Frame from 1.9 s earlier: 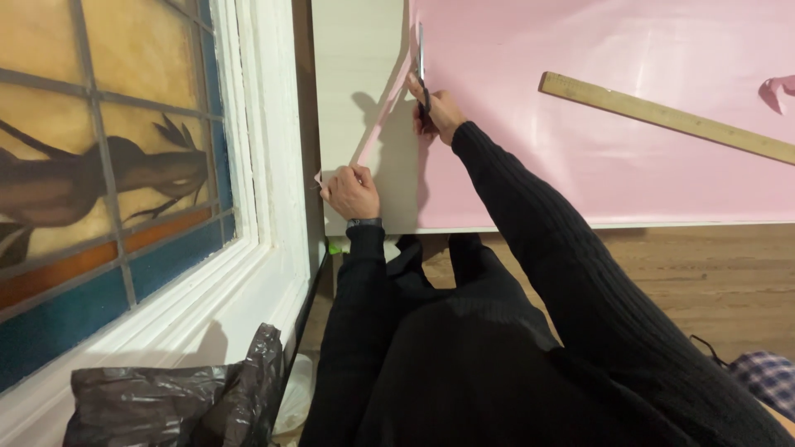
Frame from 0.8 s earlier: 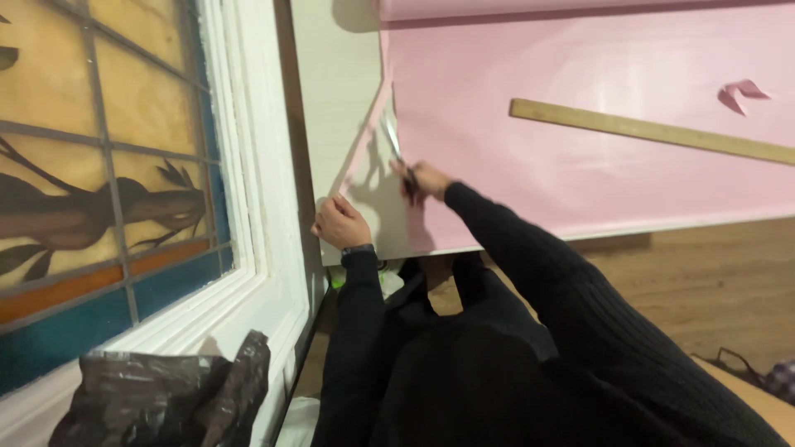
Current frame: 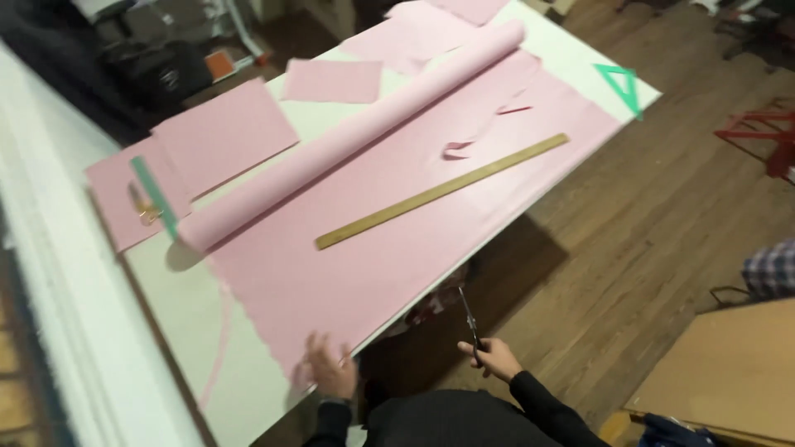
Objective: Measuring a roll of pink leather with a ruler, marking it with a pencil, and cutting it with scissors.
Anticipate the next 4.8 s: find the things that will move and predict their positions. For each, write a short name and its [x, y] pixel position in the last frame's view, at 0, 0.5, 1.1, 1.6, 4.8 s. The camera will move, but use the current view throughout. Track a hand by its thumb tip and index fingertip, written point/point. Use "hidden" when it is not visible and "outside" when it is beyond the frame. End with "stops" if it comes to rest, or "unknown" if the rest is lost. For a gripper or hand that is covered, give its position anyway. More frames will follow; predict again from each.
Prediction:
black-handled scissors: [472, 327] [776, 372] [559, 197] [460, 110] outside
left hand: [344, 343]/[327, 333] [614, 349]/[604, 344] [441, 250]/[427, 253] [380, 215]/[379, 206] [426, 301]/[402, 303]
right hand: [461, 340]/[472, 353] [577, 367]/[579, 362] [607, 354]/[603, 355] [586, 410]/[591, 426] [625, 239]/[639, 181]

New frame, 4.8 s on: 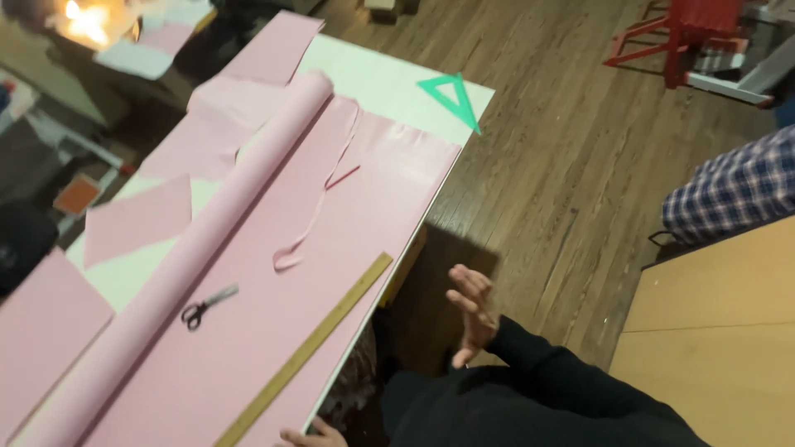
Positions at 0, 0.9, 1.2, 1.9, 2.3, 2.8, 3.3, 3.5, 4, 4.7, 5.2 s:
left hand: [312, 415]/[284, 430] [328, 381]/[287, 399] [410, 337]/[368, 317] [402, 300]/[432, 292] [409, 300]/[432, 300] [408, 303]/[433, 301] [427, 294]/[450, 298] [427, 302]/[450, 305] [397, 321]/[419, 321] [388, 318]/[411, 316] [350, 265]/[315, 261]
right hand: [457, 368]/[454, 291] [458, 394]/[431, 319] [462, 392]/[428, 323] [415, 321]/[386, 298] [379, 412]/[320, 384] [357, 342]/[298, 293] [381, 286]/[334, 232] [361, 339]/[303, 289] [339, 294]/[291, 245] [477, 152]/[454, 88] [559, 134]/[542, 84]

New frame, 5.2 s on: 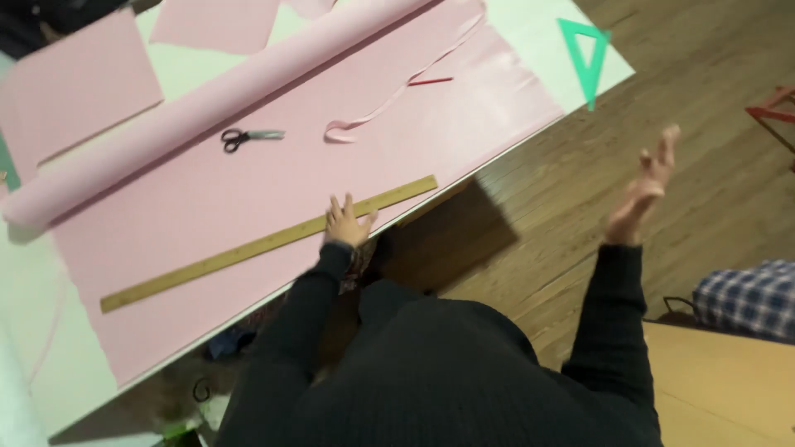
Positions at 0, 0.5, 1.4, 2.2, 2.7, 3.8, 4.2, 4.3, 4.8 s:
long wooden ruler: [276, 240] [276, 240] [276, 240] [276, 240] [276, 240] [276, 240] [224, 377] [224, 378] [225, 366]
red pencil: [431, 82] [431, 82] [431, 82] [431, 82] [431, 82] [293, 290] [188, 397] [164, 436] [180, 396]
left hand: [374, 213]/[344, 193] [337, 230]/[310, 214] [341, 269]/[311, 255] [356, 294]/[322, 291] [396, 406]/[391, 422] outside outside outside [182, 446]/[161, 443]
right hand: [661, 193]/[670, 133] [659, 227]/[599, 212] [601, 220]/[539, 227] [429, 151]/[430, 134] [399, 190]/[398, 169] [322, 248]/[324, 242] [260, 328]/[248, 323] [252, 365]/[240, 349] [261, 339]/[243, 340]

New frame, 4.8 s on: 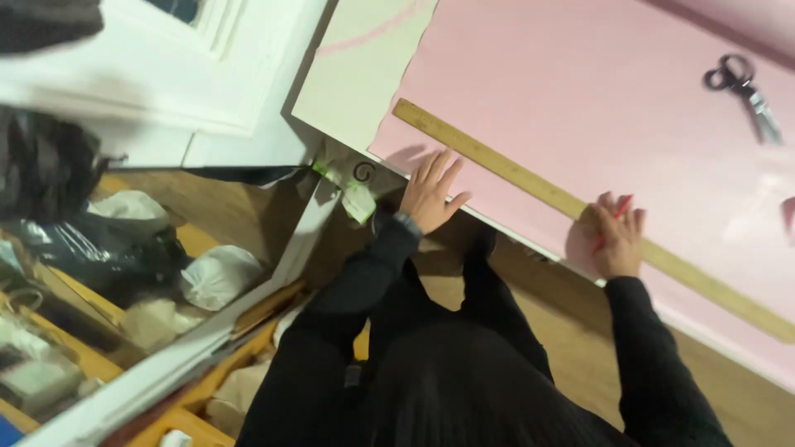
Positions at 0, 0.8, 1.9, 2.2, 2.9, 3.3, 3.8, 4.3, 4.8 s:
long wooden ruler: [594, 220] [597, 191] [619, 214] [623, 221] [671, 242] [716, 271] [720, 280] stops
red pencil: [612, 222] [656, 273] [652, 281] [651, 289] [680, 304] [731, 303] [718, 279] [725, 269] [710, 293]
left hand: [466, 189]/[458, 156] [478, 205]/[488, 155] [481, 208]/[491, 164] [480, 208]/[489, 163] [482, 205]/[498, 162] [488, 208]/[508, 164] [491, 210]/[511, 159] stops
right hand: [599, 226]/[595, 205] [637, 257]/[658, 248] [636, 261]/[642, 260] [646, 270]/[647, 265] [688, 302]/[684, 281] [717, 283]/[720, 278] [675, 261]/[666, 261] [711, 261]/[712, 242] [713, 285]/[690, 282]

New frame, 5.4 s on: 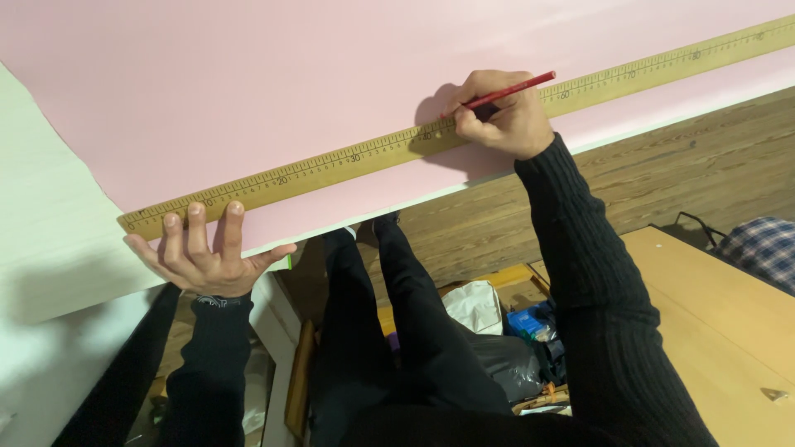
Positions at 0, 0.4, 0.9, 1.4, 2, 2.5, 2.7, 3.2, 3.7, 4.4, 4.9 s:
long wooden ruler: [494, 118] [495, 118] [489, 120] [443, 122] [415, 75] [412, 94] [406, 90] [417, 92] [410, 90] [404, 85] [400, 92]
red pencil: [499, 96] [497, 92] [489, 94] [453, 132] [463, 67] [429, 109] [422, 103] [424, 103] [418, 104] [408, 94] [418, 101]
left hand: [294, 246]/[234, 204] [294, 246]/[234, 203] [288, 244]/[229, 201] [271, 270]/[202, 226] [265, 236]/[201, 179] [254, 221]/[197, 177] [252, 204]/[202, 166] [253, 199]/[208, 155] [246, 198]/[199, 155] [239, 197]/[191, 155] [243, 213]/[185, 173]
right hand: [460, 111]/[457, 112] [457, 105]/[455, 106] [451, 110]/[452, 111] [432, 138]/[422, 116] [455, 69]/[440, 70] [421, 131]/[411, 89] [396, 115]/[408, 78] [401, 119]/[413, 81] [395, 120]/[408, 81] [382, 112]/[396, 75] [401, 101]/[402, 84]

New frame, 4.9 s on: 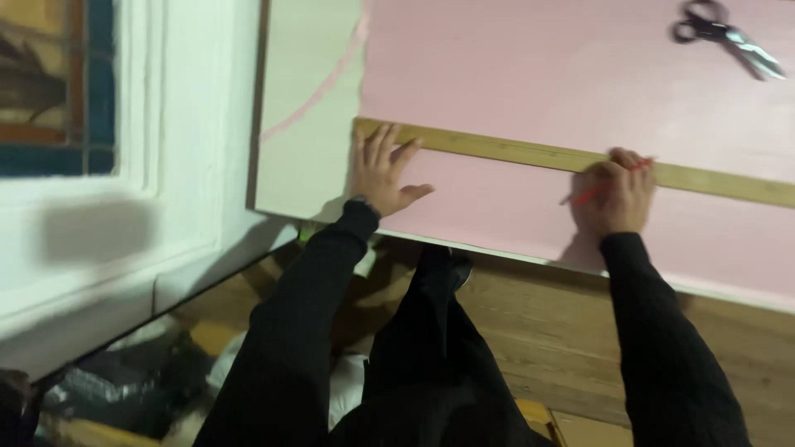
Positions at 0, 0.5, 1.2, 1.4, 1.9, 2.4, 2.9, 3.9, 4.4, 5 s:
long wooden ruler: [615, 169] [599, 158] [616, 165] [624, 169] [626, 176] [623, 170] [667, 178] [652, 182] [654, 179] [662, 187]
red pencil: [611, 184] [622, 177] [625, 185] [633, 189] [634, 193] [662, 200] [735, 154] [668, 159] [667, 159] [660, 192]
left hand: [431, 189]/[414, 139] [435, 194]/[419, 141] [439, 188]/[425, 136] [447, 182]/[435, 135] [454, 178]/[447, 131] [454, 179]/[447, 132] [466, 185]/[455, 137] [474, 192]/[464, 142] [477, 190]/[467, 141] [457, 197]/[444, 148]
right hand: [595, 177]/[607, 165] [601, 169]/[608, 164] [602, 182]/[622, 164] [611, 184]/[626, 170] [615, 190]/[637, 176] [639, 183]/[668, 171] [734, 140]/[721, 131] [648, 157]/[644, 156] [647, 159]/[643, 157] [645, 200]/[651, 173]

